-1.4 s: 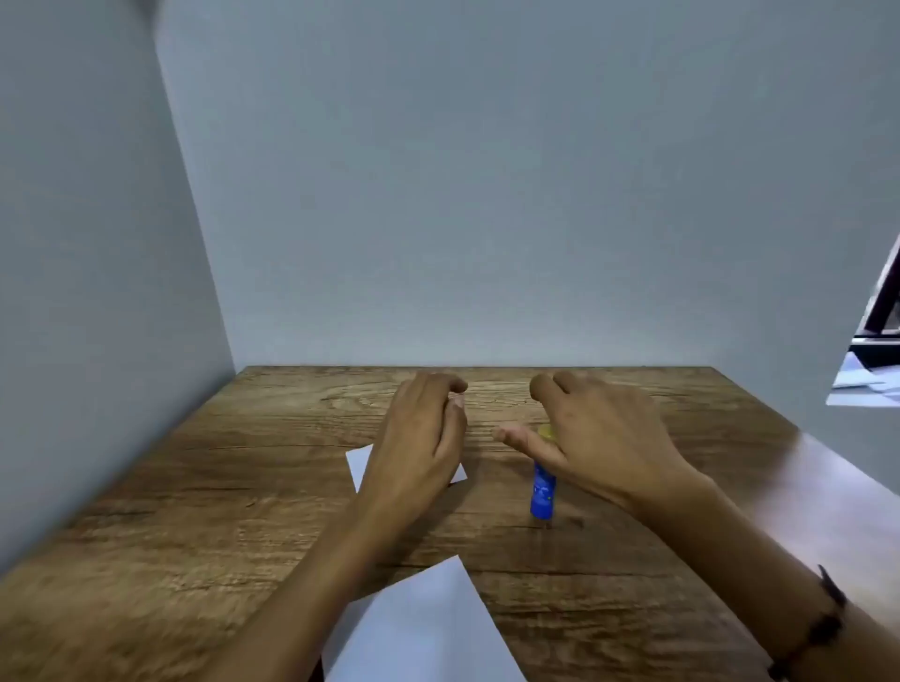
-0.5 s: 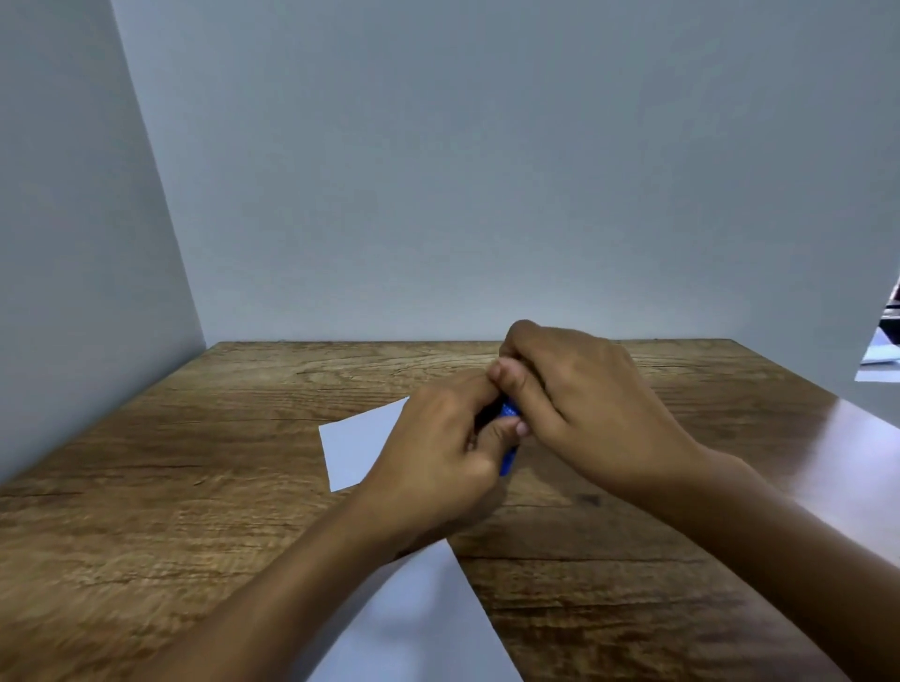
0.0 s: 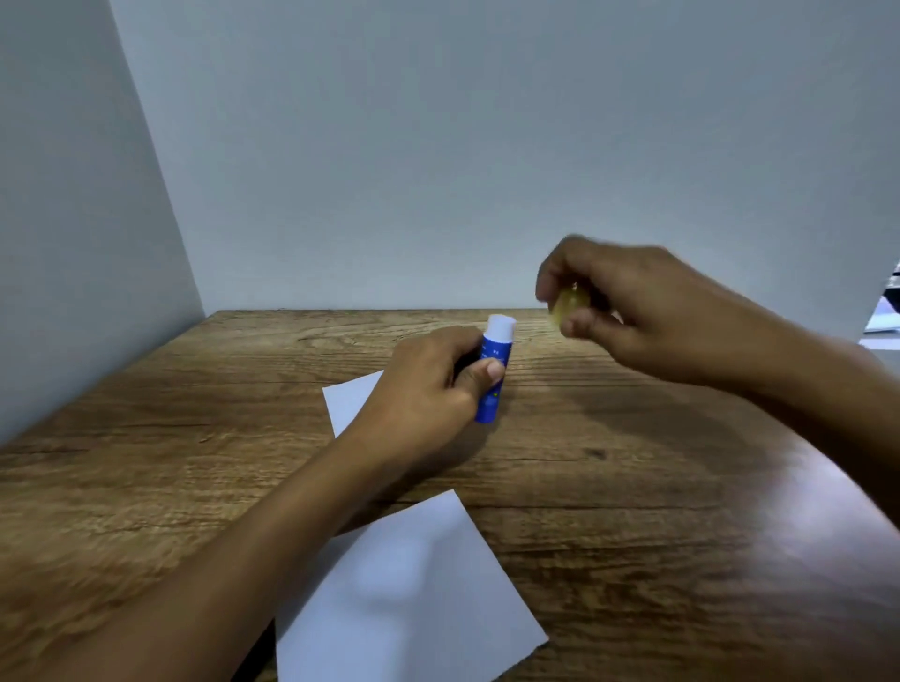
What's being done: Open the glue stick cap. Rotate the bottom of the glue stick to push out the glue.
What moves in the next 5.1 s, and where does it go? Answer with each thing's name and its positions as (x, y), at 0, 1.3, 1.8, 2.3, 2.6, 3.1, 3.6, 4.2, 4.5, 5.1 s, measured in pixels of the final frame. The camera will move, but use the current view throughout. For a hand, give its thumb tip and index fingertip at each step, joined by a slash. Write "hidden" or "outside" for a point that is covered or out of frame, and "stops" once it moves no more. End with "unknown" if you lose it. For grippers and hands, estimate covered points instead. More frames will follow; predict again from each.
blue glue stick: (494, 368) (472, 338) (465, 327) (467, 331) (470, 323) (468, 321) (469, 316) (462, 324) (457, 320) (454, 324)
yellow glue stick cap: (568, 305) (544, 421) (544, 421) (544, 421) (544, 421) (544, 421) (544, 421) hidden hidden hidden
left hand: (498, 357)/(491, 377) (477, 310)/(475, 337) (471, 302)/(474, 328) (471, 305)/(476, 331) (475, 302)/(479, 325) (472, 299)/(476, 325) (473, 296)/(477, 319) (469, 298)/(468, 330) (462, 295)/(461, 325) (459, 297)/(460, 328)
right hand: (556, 317)/(541, 308) (477, 361)/(483, 331) (476, 361)/(473, 331) (477, 357)/(472, 336) (465, 367)/(478, 338) (470, 368)/(473, 342) (473, 364)/(473, 358) (482, 359)/(460, 367) (471, 361)/(457, 364) (473, 353)/(449, 374)

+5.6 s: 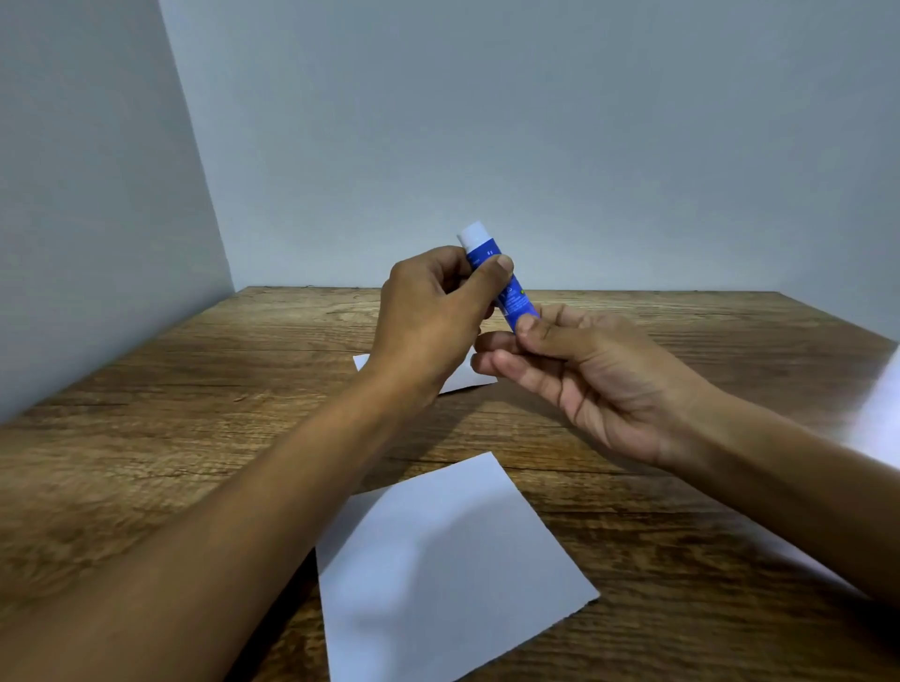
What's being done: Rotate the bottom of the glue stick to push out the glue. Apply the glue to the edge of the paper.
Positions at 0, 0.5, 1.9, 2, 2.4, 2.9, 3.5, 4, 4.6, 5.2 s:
blue glue stick: (499, 277) (503, 276) (503, 268) (505, 270) (504, 268) (504, 272) (505, 271) (501, 270) (501, 265) (542, 270)
left hand: (504, 254)/(504, 287) (507, 250)/(507, 285) (505, 243)/(502, 281) (507, 243)/(505, 280) (507, 241)/(505, 279) (508, 248)/(507, 281) (512, 248)/(510, 281) (508, 248)/(512, 278) (505, 246)/(508, 279) (486, 284)/(507, 294)
right hand: (510, 318)/(502, 330) (516, 319)/(498, 331) (520, 309)/(503, 317) (519, 303)/(508, 318) (527, 295)/(508, 322) (528, 298)/(500, 327) (514, 310)/(505, 323) (523, 300)/(502, 324) (509, 310)/(505, 315) (559, 276)/(558, 278)

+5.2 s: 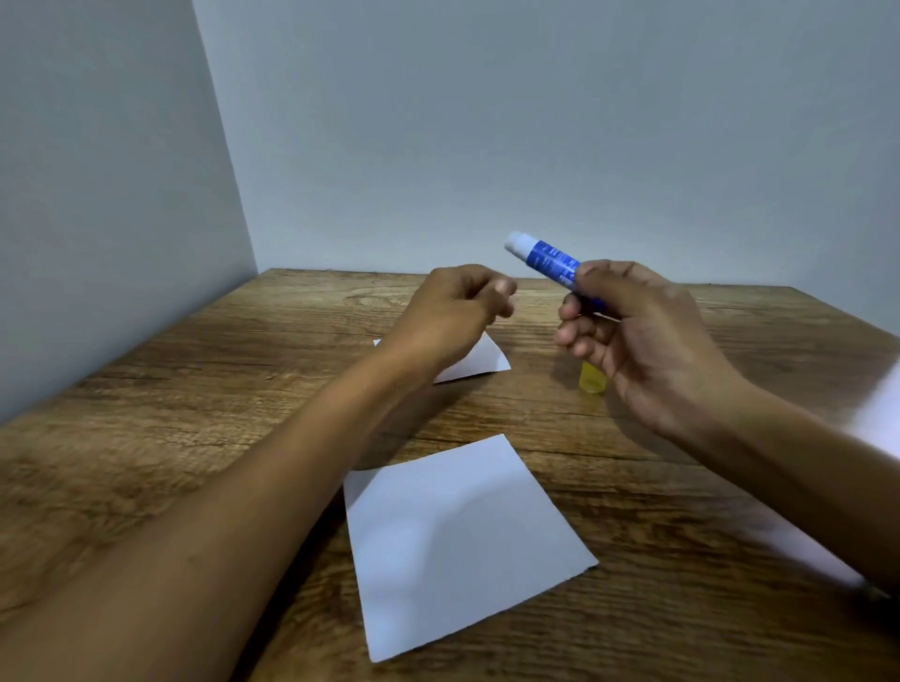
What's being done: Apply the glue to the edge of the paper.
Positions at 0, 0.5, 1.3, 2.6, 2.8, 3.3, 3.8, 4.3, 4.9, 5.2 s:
blue glue stick: (557, 266) (591, 277) (510, 295) (528, 320) (533, 324) (549, 322) (565, 281) (531, 304) (536, 320) (537, 334)
white paper sheet: (458, 357) (458, 357) (458, 357) (458, 357) (458, 357) (474, 385) (489, 385) stops
left hand: (503, 277)/(522, 287) (503, 365)/(478, 360) (511, 375)/(484, 365) (511, 372)/(485, 366) (509, 371)/(483, 365) (508, 360)/(463, 363) (506, 373)/(519, 345) (519, 375)/(510, 353) stops
right hand: (573, 272)/(573, 274) (597, 235)/(594, 256) (493, 289)/(507, 269) (512, 314)/(521, 296) (518, 318)/(526, 297) (532, 313)/(539, 295) (551, 271)/(566, 252) (513, 299)/(527, 273) (517, 315)/(528, 294) (517, 327)/(528, 303)

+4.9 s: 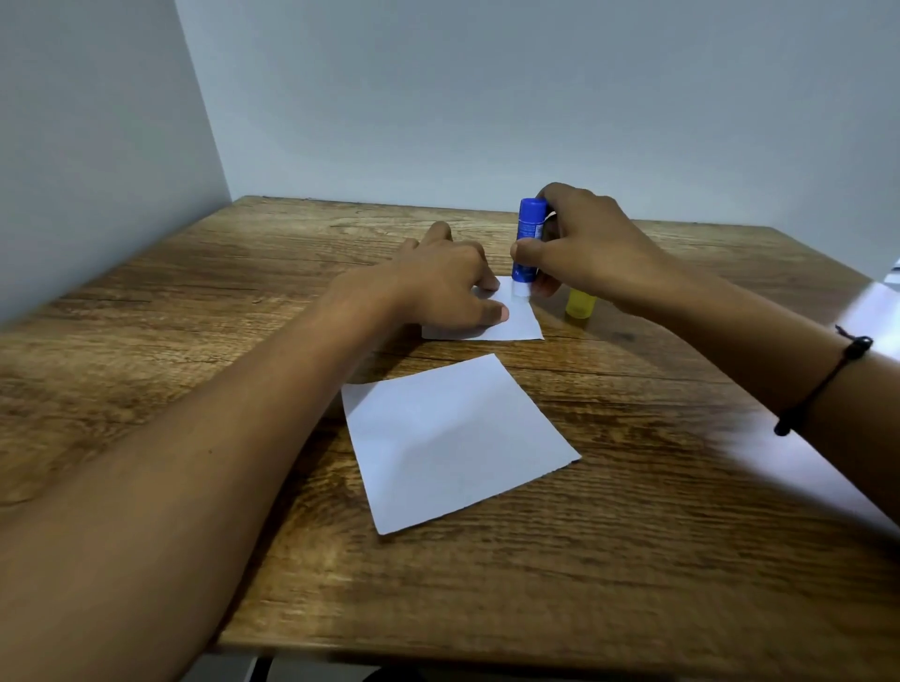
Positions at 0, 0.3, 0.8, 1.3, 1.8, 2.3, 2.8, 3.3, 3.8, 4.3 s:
blue glue stick: (527, 246) (529, 259) (548, 273) (578, 231) (547, 226) (535, 239) (536, 256) (550, 278) (571, 247) (544, 217)
white paper sheet: (481, 309) (481, 309) (481, 309) (474, 314) (487, 314) (482, 312) (482, 312) (482, 312) (462, 316) (465, 314)
left hand: (506, 301)/(497, 282) (507, 301)/(498, 282) (504, 302)/(482, 295) (474, 286)/(524, 285) (533, 314)/(501, 293) (511, 308)/(502, 296) (512, 308)/(499, 294) (508, 302)/(495, 298) (492, 281)/(424, 280) (490, 298)/(497, 281)
right hand: (509, 240)/(521, 220) (510, 251)/(521, 227) (532, 260)/(540, 242) (558, 220)/(577, 201) (526, 217)/(545, 192) (517, 235)/(534, 209) (514, 252)/(528, 229) (532, 270)/(543, 247) (547, 241)/(564, 219) (524, 206)/(543, 185)

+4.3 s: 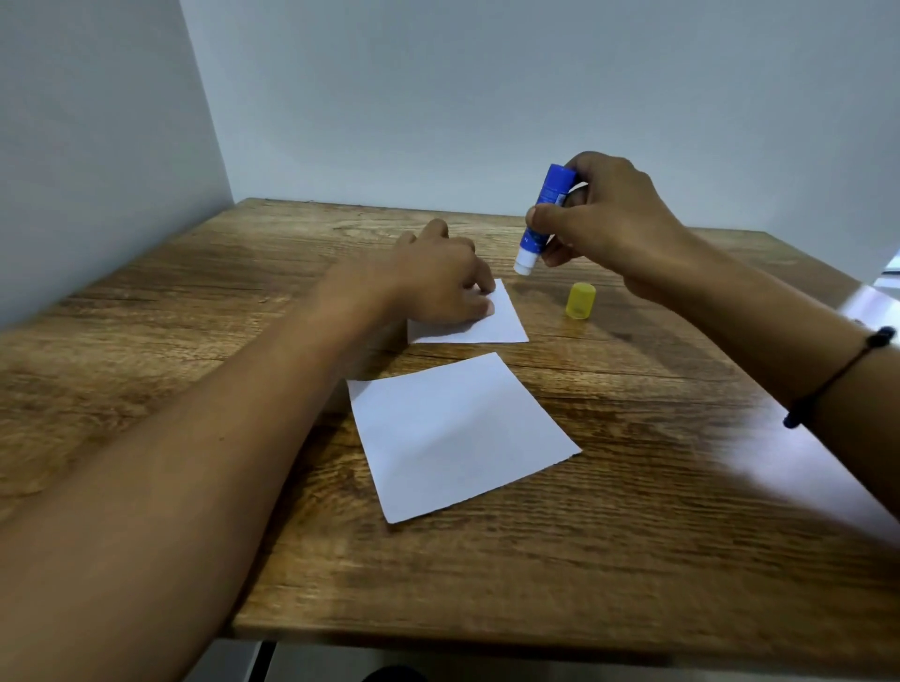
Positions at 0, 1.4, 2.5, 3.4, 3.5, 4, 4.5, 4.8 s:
blue glue stick: (543, 219) (516, 260) (561, 270) (583, 248) (568, 242) (551, 245) (570, 274) (631, 263)
white paper sheet: (465, 314) (469, 313) (467, 316) (477, 326) (479, 325) (479, 325) (479, 325) (487, 327)
left hand: (490, 298)/(496, 282) (507, 321)/(478, 292) (521, 316)/(456, 294) (529, 312)/(497, 296) (528, 313)/(496, 297) (527, 312)/(496, 299) (526, 311)/(493, 297) (526, 310)/(488, 292)
right hand: (523, 209)/(542, 188) (497, 252)/(511, 231) (528, 261)/(543, 237) (546, 243)/(562, 211) (534, 237)/(551, 212) (519, 240)/(536, 213) (535, 268)/(549, 246) (588, 263)/(618, 238)

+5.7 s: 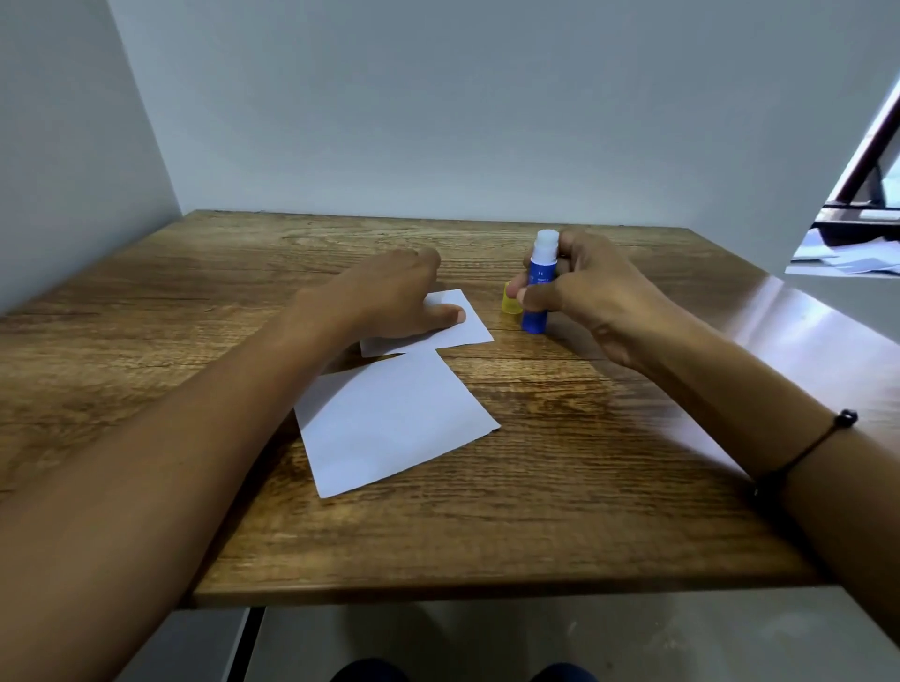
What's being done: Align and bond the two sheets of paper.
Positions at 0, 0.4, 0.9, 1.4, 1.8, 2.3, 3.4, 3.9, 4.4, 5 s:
white paper sheet: (423, 325) (423, 325) (423, 325) (423, 325) (423, 325) (421, 331) (409, 417) (415, 422) (434, 427) (434, 427)
white paper sheet: (388, 418) (388, 418) (394, 411) (382, 437) (403, 441) (463, 256) (424, 315) (414, 355) (406, 378) (404, 381)
left hand: (461, 308)/(429, 285) (463, 299)/(434, 287) (422, 335)/(396, 303) (382, 384)/(364, 377) (372, 360)/(367, 358) (338, 347)/(392, 330) (315, 399)/(343, 373) (319, 409)/(341, 361) (325, 413)/(319, 390) (335, 415)/(314, 404)
right hand: (516, 299)/(520, 260) (509, 288)/(523, 252) (529, 187)/(592, 126) (406, 370)/(451, 370) (406, 359)/(423, 325) (536, 213)/(528, 225) (482, 301)/(498, 306) (472, 330)/(485, 337) (462, 341)/(481, 343) (457, 343)/(474, 350)

